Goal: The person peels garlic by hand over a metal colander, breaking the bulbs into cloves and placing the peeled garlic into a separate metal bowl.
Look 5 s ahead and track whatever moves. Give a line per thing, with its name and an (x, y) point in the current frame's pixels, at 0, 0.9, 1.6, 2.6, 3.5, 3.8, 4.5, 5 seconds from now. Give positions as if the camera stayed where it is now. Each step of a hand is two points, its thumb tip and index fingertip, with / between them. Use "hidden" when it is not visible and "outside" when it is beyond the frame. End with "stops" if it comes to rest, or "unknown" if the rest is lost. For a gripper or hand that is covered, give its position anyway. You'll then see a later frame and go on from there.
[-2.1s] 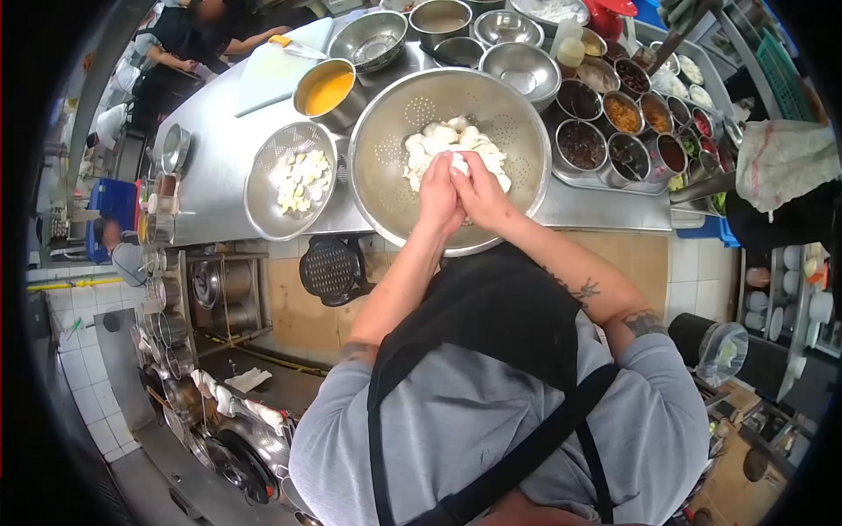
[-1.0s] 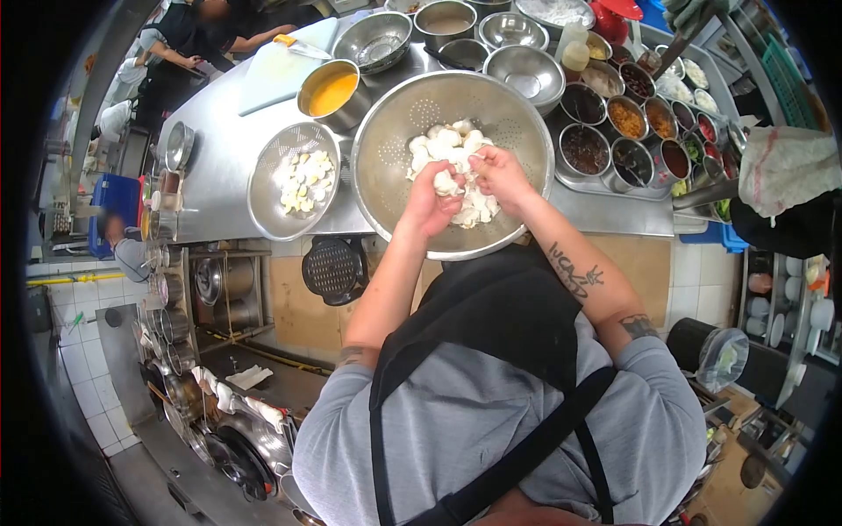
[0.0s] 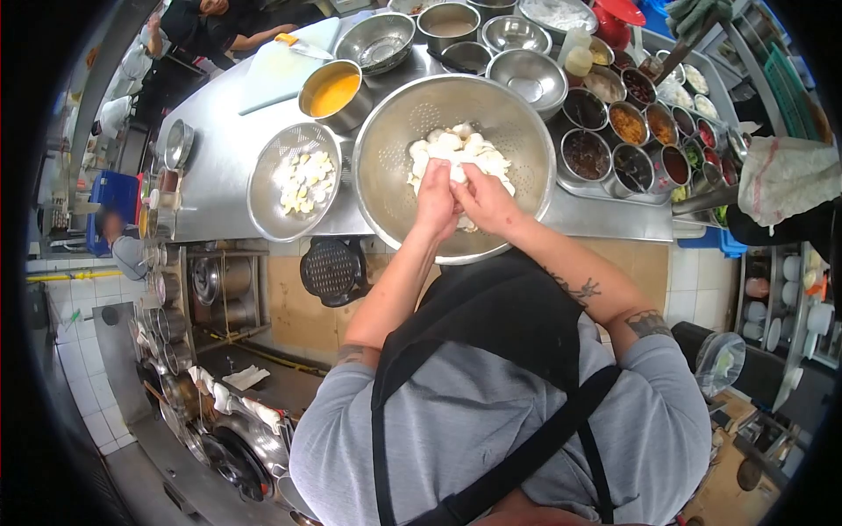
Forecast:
garlic bulb: (457, 172) (462, 175) (462, 171) (466, 173) (447, 171) (438, 178) (444, 174) (463, 174)
left hand: (447, 163)/(457, 159) (452, 164)/(459, 167) (449, 165)/(464, 162) (457, 170)/(466, 167) (455, 168)/(455, 166) (457, 184)/(444, 170) (434, 162)/(453, 159) (468, 169)/(474, 160)
right hand: (454, 184)/(457, 177) (464, 170)/(471, 178) (479, 162)/(477, 165) (461, 184)/(464, 178) (478, 173)/(475, 173) (481, 180)/(483, 167) (464, 174)/(467, 185) (467, 169)/(466, 177)

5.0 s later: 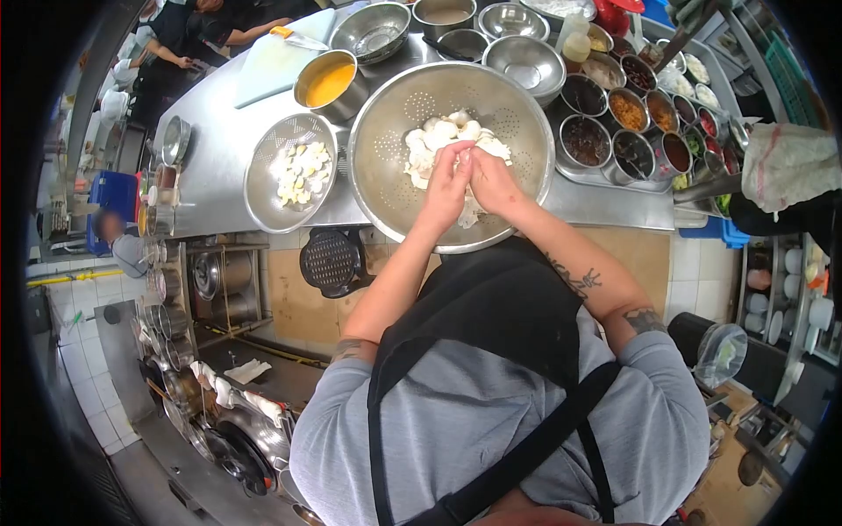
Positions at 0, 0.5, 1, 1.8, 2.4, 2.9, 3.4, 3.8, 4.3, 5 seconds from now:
garlic bulb: (459, 160) (449, 160) (451, 171) (450, 170) (458, 174) (457, 168) (459, 167) (443, 164) (433, 173) hidden
left hand: (464, 155)/(470, 146) (463, 151)/(460, 156) (470, 180)/(465, 159) (457, 184)/(451, 153) (464, 163)/(462, 156) (449, 157)/(448, 161) (448, 153)/(453, 159) (435, 156)/(437, 144) (419, 158)/(433, 155) (448, 155)/(444, 160)
right hand: (463, 155)/(463, 164) (466, 162)/(463, 171) (463, 165)/(467, 162) (466, 170)/(468, 160) (470, 161)/(460, 162) (460, 156)/(450, 158) (460, 161)/(454, 160) (470, 148)/(469, 156) (443, 172)/(444, 173) (455, 169)/(444, 174)

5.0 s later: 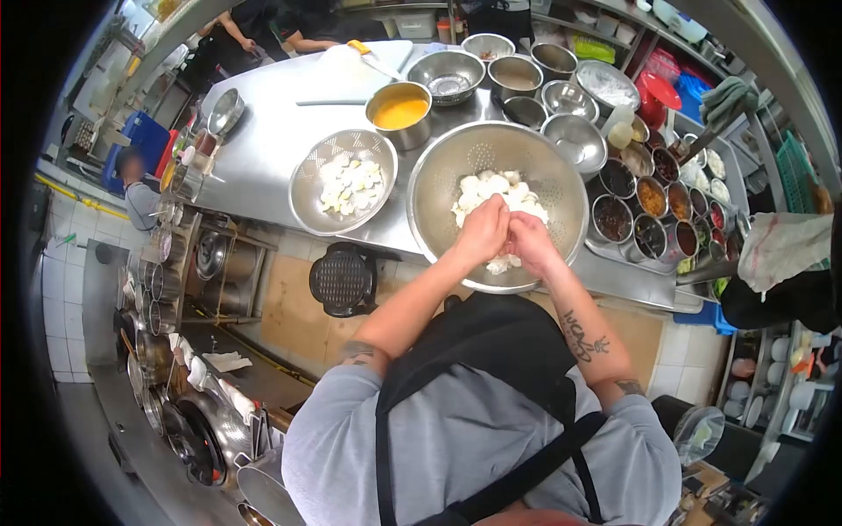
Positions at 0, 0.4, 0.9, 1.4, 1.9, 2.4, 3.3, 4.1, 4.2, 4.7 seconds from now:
left hand: (505, 206)/(500, 209) (511, 211)/(509, 216) (496, 206)/(500, 209) (497, 205)/(502, 204) (492, 191)/(500, 198) (496, 202)/(498, 201) (492, 201)/(496, 202) (502, 206)/(503, 201) stops
right hand: (508, 219)/(498, 221) (515, 223)/(509, 224) (493, 223)/(488, 202) (496, 223)/(499, 193) (497, 207)/(493, 206) (498, 218)/(488, 215) (499, 212)/(491, 214) (503, 208)/(493, 208) stops

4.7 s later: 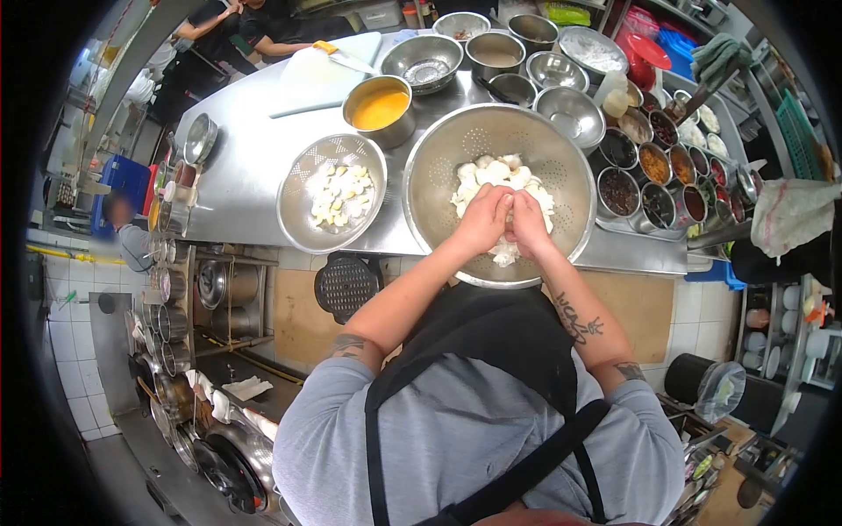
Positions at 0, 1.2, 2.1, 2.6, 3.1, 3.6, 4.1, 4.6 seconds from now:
garlic bulb: (509, 214) (504, 202) (484, 203) (479, 198) (473, 194) (498, 194) (500, 198) hidden
handful of peeled garlic cloves: hidden hidden (509, 209) (429, 177) hidden hidden hidden hidden
left hand: (508, 197)/(509, 194) (498, 185)/(503, 196) (479, 183)/(490, 200) (444, 172)/(472, 169) (460, 181)/(470, 181) (495, 177)/(508, 192) (495, 180)/(507, 196) (500, 193)/(503, 210)
right hand: (513, 194)/(502, 200) (511, 189)/(501, 195) (496, 202)/(496, 204) (437, 145)/(414, 160) (484, 162)/(481, 165) (505, 195)/(496, 183) (505, 190)/(495, 193) (499, 213)/(492, 200)

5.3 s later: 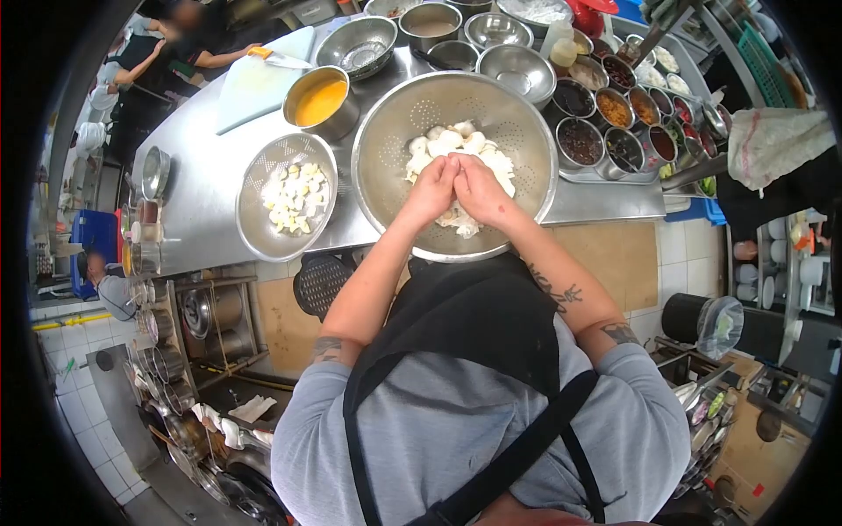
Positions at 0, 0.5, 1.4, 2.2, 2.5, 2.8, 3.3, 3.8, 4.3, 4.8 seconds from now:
garlic bulb: hidden (444, 172) (459, 162) (458, 168) (458, 170) (456, 171) (459, 178) (456, 173) (452, 167) (452, 165)
left hand: (454, 161)/(466, 170) (440, 158)/(448, 167) (459, 165)/(453, 176) (446, 166)/(446, 167) (453, 169)/(452, 181) (449, 164)/(452, 177) (455, 177)/(457, 183) (470, 177)/(465, 171) (460, 175)/(457, 159) (456, 170)/(453, 186)
right hand: (459, 171)/(452, 166) (461, 164)/(460, 160) (462, 171)/(459, 166) (470, 171)/(469, 162) (461, 180)/(460, 161) (456, 177)/(456, 157) (456, 188)/(462, 174) (467, 163)/(450, 169) (486, 148)/(471, 161) (458, 156)/(458, 181)

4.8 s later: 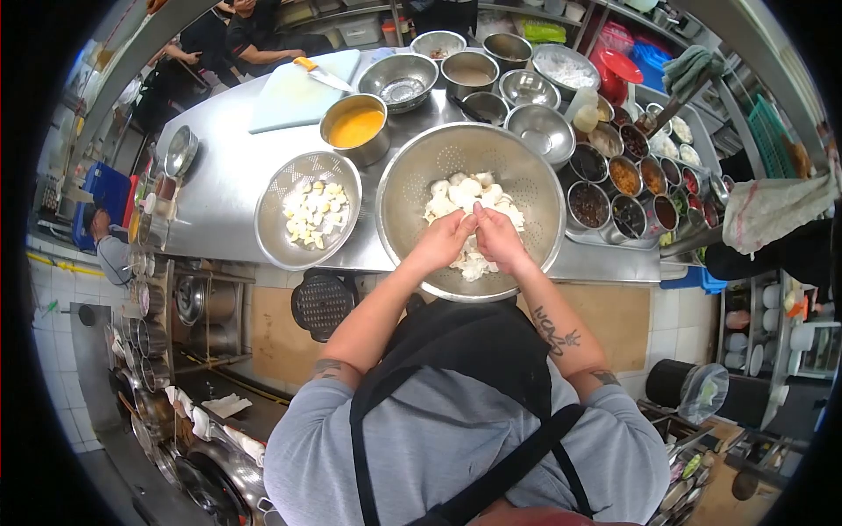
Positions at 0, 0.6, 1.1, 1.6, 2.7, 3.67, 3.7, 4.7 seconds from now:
garlic bulb: (471, 210) (475, 211) (478, 212) (465, 218) hidden (456, 227) (456, 226) (472, 218)
left hand: (474, 216)/(468, 230) (474, 207)/(481, 220) (476, 218)/(479, 223) (461, 213)/(466, 211) (467, 242)/(465, 239) (460, 231)/(463, 222) (461, 231)/(464, 224) (474, 224)/(473, 235)
right hand: (478, 204)/(474, 227) (480, 205)/(477, 225) (488, 191)/(475, 223) (473, 216)/(467, 228) (468, 251)/(461, 238) (477, 222)/(477, 225) stops

